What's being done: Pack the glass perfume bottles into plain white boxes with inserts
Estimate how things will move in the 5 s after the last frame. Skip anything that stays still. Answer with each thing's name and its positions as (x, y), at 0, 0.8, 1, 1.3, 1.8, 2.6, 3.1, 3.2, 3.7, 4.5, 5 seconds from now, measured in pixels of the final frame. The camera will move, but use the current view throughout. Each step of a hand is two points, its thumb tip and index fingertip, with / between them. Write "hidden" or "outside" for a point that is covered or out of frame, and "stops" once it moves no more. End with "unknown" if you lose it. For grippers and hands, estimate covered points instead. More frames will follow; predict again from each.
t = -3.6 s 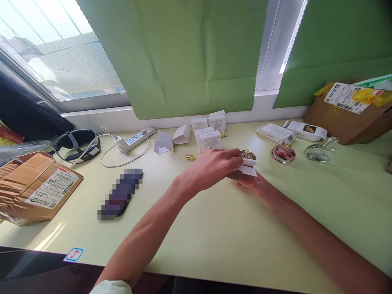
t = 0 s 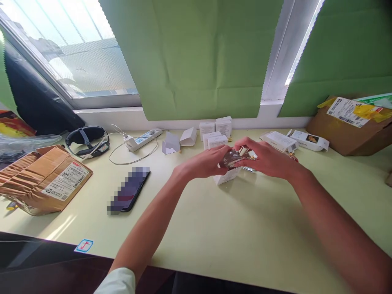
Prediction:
clear round glass perfume bottle: (233, 158) (225, 166) (227, 166) (229, 167) (229, 167) hidden hidden hidden hidden hidden hidden
left hand: (228, 169)/(230, 161) (224, 172)/(235, 153) (224, 172)/(237, 152) (224, 168)/(237, 153) (226, 168)/(231, 157) (223, 163)/(225, 154) (222, 154)/(225, 149) (222, 151)/(226, 150) (222, 161)/(226, 157) (225, 164)/(225, 163) (223, 162)/(224, 161)
right hand: (238, 164)/(235, 153) (230, 168)/(223, 174) (231, 169)/(221, 175) (243, 154)/(237, 150) (234, 158)/(231, 161) (231, 158)/(226, 159) (229, 153)/(226, 155) (229, 154)/(225, 155) (231, 157)/(224, 155) (230, 159)/(223, 158) (231, 161)/(223, 160)

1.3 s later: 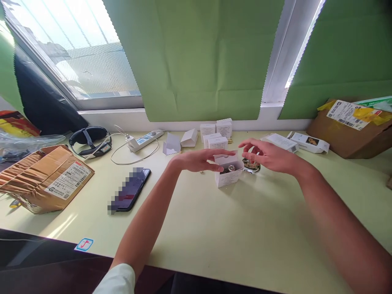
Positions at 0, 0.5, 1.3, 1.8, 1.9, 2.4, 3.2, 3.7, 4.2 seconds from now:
left hand: (224, 169)/(237, 154) (226, 169)/(231, 159) (223, 164)/(225, 155) (222, 155)/(226, 151) (222, 152)/(226, 151) (222, 162)/(226, 158) (225, 165)/(225, 164) stops
right hand: (243, 155)/(237, 151) (234, 160)/(231, 162) (230, 159)/(227, 161) (229, 154)/(226, 157) (229, 155)/(225, 157) (231, 158)/(224, 156) stops

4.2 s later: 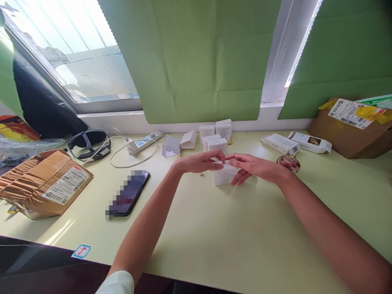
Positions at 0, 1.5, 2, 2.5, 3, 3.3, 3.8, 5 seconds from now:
small white box with printed text: (225, 174) (223, 173) (223, 173) (223, 172) (223, 172) (222, 172) (221, 172) (228, 165)
left hand: (224, 167)/(225, 165) (231, 163)/(235, 167) (229, 161)/(235, 162) (228, 159)/(232, 159) (227, 164)/(233, 163) (225, 161)/(229, 162) (227, 158)/(228, 158) (227, 157)/(228, 159)
right hand: (230, 162)/(222, 161) (229, 167)/(222, 153) (229, 166)/(223, 153) (231, 161)/(224, 152) (233, 157)/(224, 153) (230, 156)/(222, 154) (228, 163)/(222, 152) (232, 154)/(226, 150)

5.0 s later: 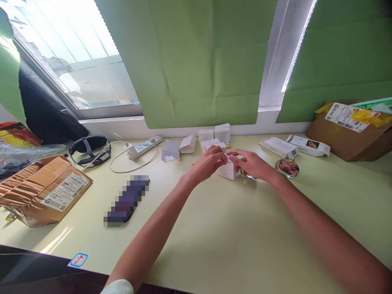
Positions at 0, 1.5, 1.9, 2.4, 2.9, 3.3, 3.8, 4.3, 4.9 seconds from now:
small white box with printed text: (227, 169) (224, 164) (225, 163) (226, 164) (220, 171) (219, 171) (215, 161) (212, 160) (210, 165)
left hand: (226, 162)/(227, 164) (221, 159)/(224, 154) (221, 156)/(225, 154) (220, 151)/(220, 158) (218, 152)/(215, 157) (218, 162)/(218, 156) (208, 147)/(212, 144) (207, 147)/(212, 145) (214, 151)/(218, 154)
right hand: (231, 158)/(225, 155) (230, 159)/(226, 156) (231, 155)/(227, 154) (229, 166)/(227, 154) (223, 172)/(224, 158) (222, 175)/(222, 167) (226, 174)/(216, 155) (221, 174)/(214, 158) (217, 179)/(212, 160)

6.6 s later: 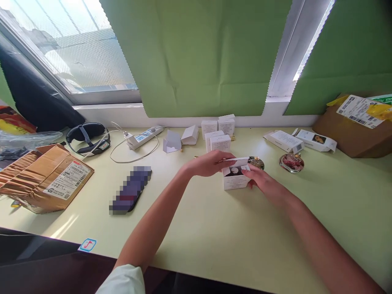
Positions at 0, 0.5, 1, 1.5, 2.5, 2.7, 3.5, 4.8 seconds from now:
small white box with printed text: (235, 175) (238, 175) (237, 176) (237, 177) (237, 176) (237, 177) (245, 176) (190, 144)
left hand: (236, 162)/(235, 171) (233, 170)/(237, 167) (234, 170)/(238, 165) (230, 174)/(237, 165) (234, 175)/(240, 172) (236, 176)/(242, 172) (245, 184)/(254, 163) (192, 144)/(191, 132)

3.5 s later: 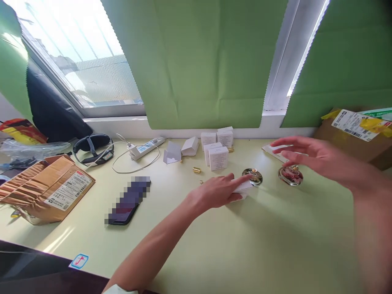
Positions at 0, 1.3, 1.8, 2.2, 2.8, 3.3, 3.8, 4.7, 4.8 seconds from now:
small white box with printed text: (243, 189) (189, 155) (189, 156) stops
white box with red rose picture: (277, 152) (281, 151) (309, 130) (253, 163) (223, 200) (236, 199) (235, 198) (236, 208) (234, 208)
left hand: (242, 197)/(251, 175) (191, 156)/(190, 144) (189, 153)/(187, 138) (226, 164)/(229, 140) (224, 185)/(222, 179) (225, 184)/(221, 186) (222, 183)/(219, 184) (225, 188)/(224, 191) (224, 187)/(223, 192)

